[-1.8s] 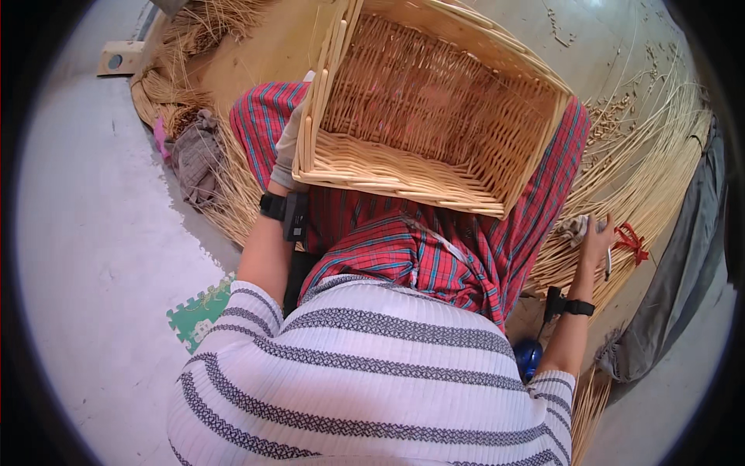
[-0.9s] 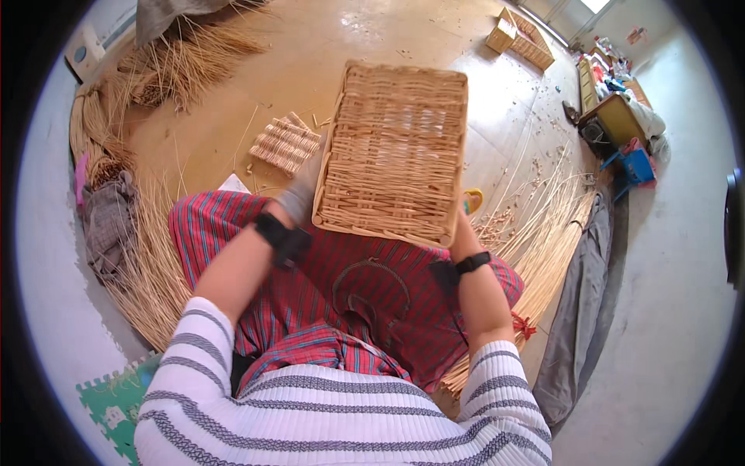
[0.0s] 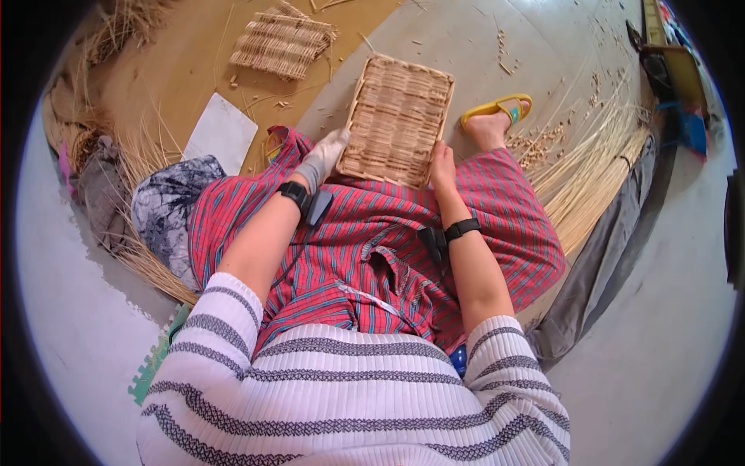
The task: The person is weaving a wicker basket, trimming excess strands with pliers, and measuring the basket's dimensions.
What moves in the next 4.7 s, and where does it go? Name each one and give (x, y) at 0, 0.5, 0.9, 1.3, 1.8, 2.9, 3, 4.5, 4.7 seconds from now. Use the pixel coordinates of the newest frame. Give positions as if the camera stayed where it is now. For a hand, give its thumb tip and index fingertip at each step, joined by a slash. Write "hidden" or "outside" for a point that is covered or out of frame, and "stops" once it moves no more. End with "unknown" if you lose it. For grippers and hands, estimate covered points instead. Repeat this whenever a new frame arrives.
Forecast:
rectangular wicker basket: (396, 120) (424, 136) (426, 136) (412, 143) (421, 134) (411, 126) (410, 127) (409, 133) (409, 133)
left hand: (356, 135)/(355, 131) (371, 159)/(358, 145) (363, 162)/(347, 151) (367, 140)/(356, 136) (371, 92)/(367, 107) (343, 127)/(344, 135) (345, 129)/(345, 136) (311, 113)/(321, 120) (341, 133)/(331, 142)
right hand: (444, 144)/(441, 149) (375, 135)/(385, 107) (370, 137)/(380, 108) (402, 126)/(414, 103) (480, 119)/(451, 113) (446, 140)/(442, 142) (442, 141)/(440, 145) (439, 164)/(439, 165) (393, 246)/(393, 251)

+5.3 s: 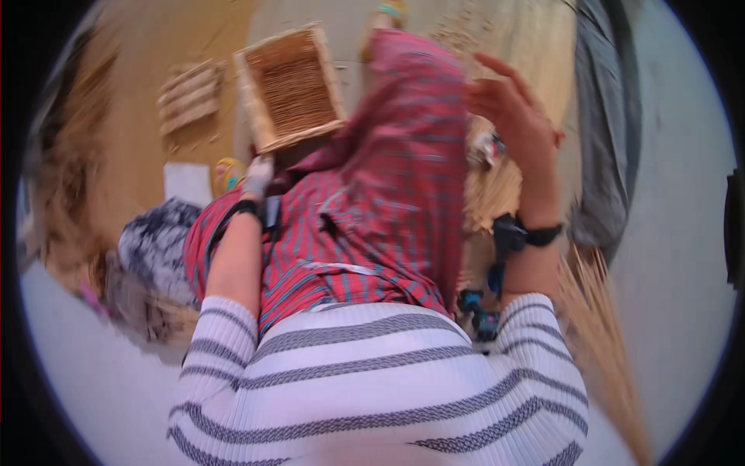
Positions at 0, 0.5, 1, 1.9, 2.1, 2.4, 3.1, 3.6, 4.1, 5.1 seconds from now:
blue tape measure: hidden (432, 217) (402, 187) (322, 111) (316, 117) (322, 121) (318, 125) (299, 40) (302, 40) (343, 91)
left hand: (259, 164)/(262, 161) (267, 171)/(268, 170) (335, 215)/(345, 203) (285, 118)/(287, 122) (261, 130)/(263, 135) (271, 134)/(272, 140) (269, 132)/(268, 136) (267, 133)/(274, 141) (276, 138)/(274, 143) (273, 126)/(274, 125)
right hand: (484, 75)/(458, 58) (433, 205)/(433, 202) (474, 187)/(475, 186) (322, 117)/(335, 104) (353, 107)/(360, 101) (359, 112)/(366, 107) (359, 115)/(363, 113) (341, 31)/(346, 31) (342, 28)/(345, 28) (350, 111)/(352, 123)

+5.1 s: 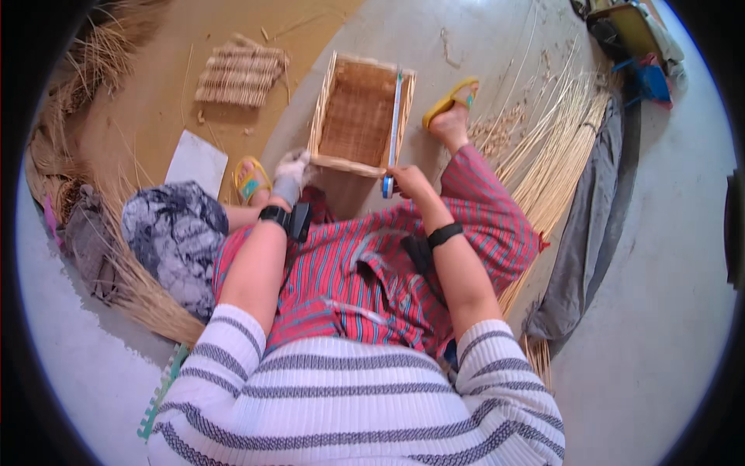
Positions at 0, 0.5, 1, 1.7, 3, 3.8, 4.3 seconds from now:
rectangular wicker basket: (361, 114) (361, 114) (361, 114) (361, 114) (377, 154) (379, 154) (351, 139)
blue tape measure: (392, 146) (393, 158) (347, 150) (341, 158) hidden hidden hidden
left hand: (312, 148)/(312, 146) (308, 147)/(309, 147) (335, 164)/(334, 162) (328, 161)/(330, 160) (331, 188)/(318, 169) (343, 186)/(341, 158) (317, 173)/(313, 162)
right hand: (392, 168)/(387, 179) (385, 186)/(381, 197) (346, 181)/(344, 192) (340, 186)/(340, 195) (418, 137)/(438, 121) (441, 138)/(455, 127) (401, 117)/(419, 95)

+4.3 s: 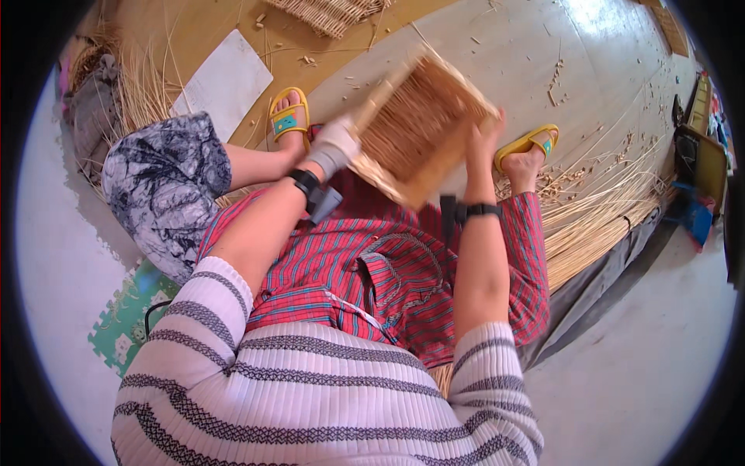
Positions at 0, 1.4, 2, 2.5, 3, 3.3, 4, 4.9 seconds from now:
rectangular wicker basket: (419, 126) (470, 89) (436, 122) (433, 114) (440, 111) (440, 111) (428, 100) (426, 96)
left hand: (362, 139)/(362, 123) (418, 100)/(396, 70) (371, 136)/(368, 113) (386, 128)/(378, 96) (341, 103)/(344, 105) (362, 106)/(360, 111) (357, 57)/(357, 33) (402, 130)/(397, 117)
right hand: (479, 126)/(508, 113) (481, 128)/(501, 122) (461, 151)/(461, 153) (467, 145)/(466, 143) (478, 182)/(469, 178) (477, 167)/(468, 165) (381, 160)/(388, 150) (416, 146)/(428, 146)

